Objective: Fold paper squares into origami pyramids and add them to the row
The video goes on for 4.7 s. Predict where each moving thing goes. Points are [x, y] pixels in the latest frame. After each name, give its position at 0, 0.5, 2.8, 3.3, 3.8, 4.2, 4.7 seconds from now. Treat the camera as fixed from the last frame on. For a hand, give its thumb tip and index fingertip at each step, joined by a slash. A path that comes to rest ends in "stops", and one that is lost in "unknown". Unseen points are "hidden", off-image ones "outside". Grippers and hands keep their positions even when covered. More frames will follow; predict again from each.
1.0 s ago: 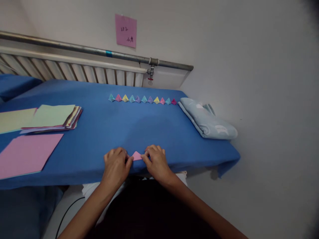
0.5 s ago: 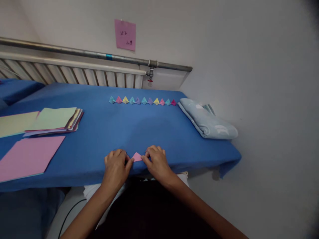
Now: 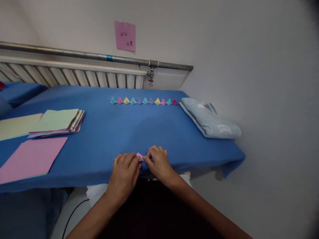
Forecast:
small pink folded origami paper: [140, 157] [140, 156] [138, 159] [137, 166] [138, 165] [140, 173] [140, 179]
right hand: [145, 154]/[147, 159] [147, 155]/[150, 158] [147, 171]/[140, 161] [146, 170]/[140, 168] [145, 164]/[142, 165] [142, 167]/[141, 173] [140, 175]/[138, 176]

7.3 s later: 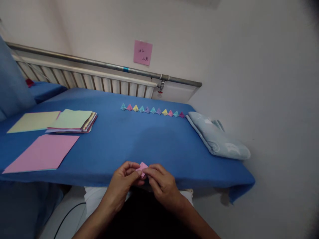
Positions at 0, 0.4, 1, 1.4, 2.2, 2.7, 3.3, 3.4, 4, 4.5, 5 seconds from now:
small pink folded origami paper: [143, 169] [144, 174] [149, 174] [148, 171] [147, 172] [147, 171] [145, 174] [146, 174] [145, 180] [149, 178] [143, 172]
left hand: [144, 169]/[139, 167] [145, 175]/[143, 171] [146, 175]/[145, 172] [145, 174]/[145, 175] [144, 174]/[140, 176] [147, 176]/[147, 176] [147, 177]/[140, 180] [147, 177]/[136, 180] [146, 182]/[135, 179] [146, 183]/[134, 182] [143, 176]/[130, 177]
right hand: [151, 175]/[140, 173] [147, 173]/[144, 173] [150, 168]/[150, 172] [150, 165]/[150, 170] [148, 167]/[148, 171] [149, 166]/[148, 170] [148, 168]/[148, 174] [148, 168]/[148, 174] [145, 173]/[146, 177] [141, 175]/[143, 180] [144, 175]/[146, 184]

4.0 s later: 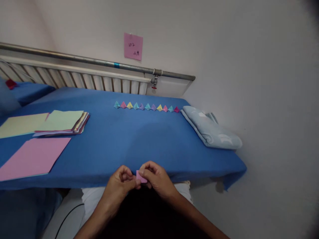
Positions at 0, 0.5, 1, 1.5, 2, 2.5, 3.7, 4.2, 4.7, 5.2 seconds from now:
small pink folded origami paper: [141, 177] [144, 175] [138, 169] [134, 166] [137, 160] [140, 159] stops
left hand: [142, 179]/[131, 177] [142, 180]/[130, 179] [138, 173]/[125, 175] [136, 166]/[129, 164] [139, 160]/[133, 160] [135, 164]/[141, 163] [135, 161]/[141, 158] [138, 161]/[141, 159] stops
right hand: [140, 170]/[141, 174] [137, 172]/[138, 177] [139, 173]/[142, 181] [145, 171]/[137, 168] [142, 164]/[137, 163] [144, 164]/[139, 163] [143, 165]/[141, 160] [144, 161]/[141, 159] [143, 162]/[141, 160] [145, 160]/[143, 161]

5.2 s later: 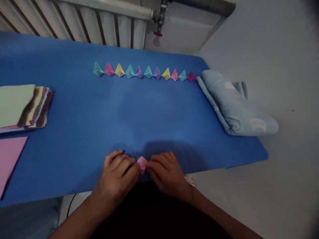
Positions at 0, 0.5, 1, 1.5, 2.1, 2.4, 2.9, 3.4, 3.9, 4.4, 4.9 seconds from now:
small pink folded origami paper: [142, 164] [142, 164] [143, 164] [143, 164] [141, 165] [141, 164] [141, 167] [142, 167] [140, 168] [141, 169] [136, 173]
left hand: [136, 167]/[140, 167] [139, 164]/[140, 168] [141, 161]/[138, 170] [141, 159]/[137, 170] [136, 160]/[131, 164] [137, 161]/[127, 163] [144, 160]/[134, 159] [143, 157]/[134, 160] [140, 157]/[133, 161] [140, 157]/[142, 155] [135, 163]/[136, 165]
right hand: [149, 167]/[146, 165] [149, 163]/[148, 165] [148, 160]/[148, 163] [147, 159]/[149, 163] [145, 159]/[150, 164] [145, 158]/[151, 163] [146, 159]/[149, 163] [147, 160]/[149, 162] [142, 160]/[146, 163] [143, 162]/[147, 159] [159, 159]/[159, 157]

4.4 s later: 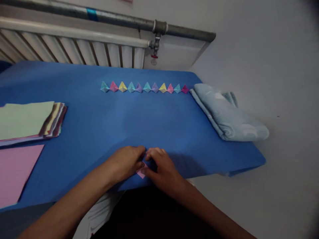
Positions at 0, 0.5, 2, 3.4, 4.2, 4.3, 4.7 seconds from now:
small pink folded origami paper: [142, 172] [137, 175] [146, 153] [142, 165] [141, 161] stops
left hand: [140, 161]/[142, 159] [136, 166]/[137, 168] [141, 155]/[142, 159] [134, 170]/[141, 167] [139, 161]/[138, 165] stops
right hand: [143, 165]/[146, 162] [158, 162]/[158, 160] [147, 155]/[149, 154] [149, 166]/[145, 168] [148, 160]/[149, 164] stops

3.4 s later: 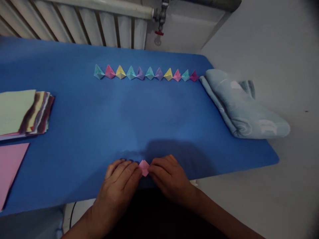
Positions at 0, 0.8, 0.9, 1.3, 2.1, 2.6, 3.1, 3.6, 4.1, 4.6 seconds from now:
left hand: [136, 175]/[143, 171] [141, 165]/[139, 169] [141, 164]/[139, 170] [141, 164]/[139, 171] [139, 165]/[136, 167] [143, 165]/[132, 161] [143, 168]/[132, 160] [138, 168]/[131, 160] [142, 168]/[132, 160] [139, 168]/[133, 161]
right hand: [153, 169]/[147, 171] [151, 163]/[153, 168] [151, 163]/[153, 168] [150, 163]/[152, 167] [147, 163]/[153, 170] [147, 164]/[154, 170] [148, 163]/[152, 169] [148, 164]/[153, 169] [147, 162]/[153, 169] [144, 162]/[153, 169]

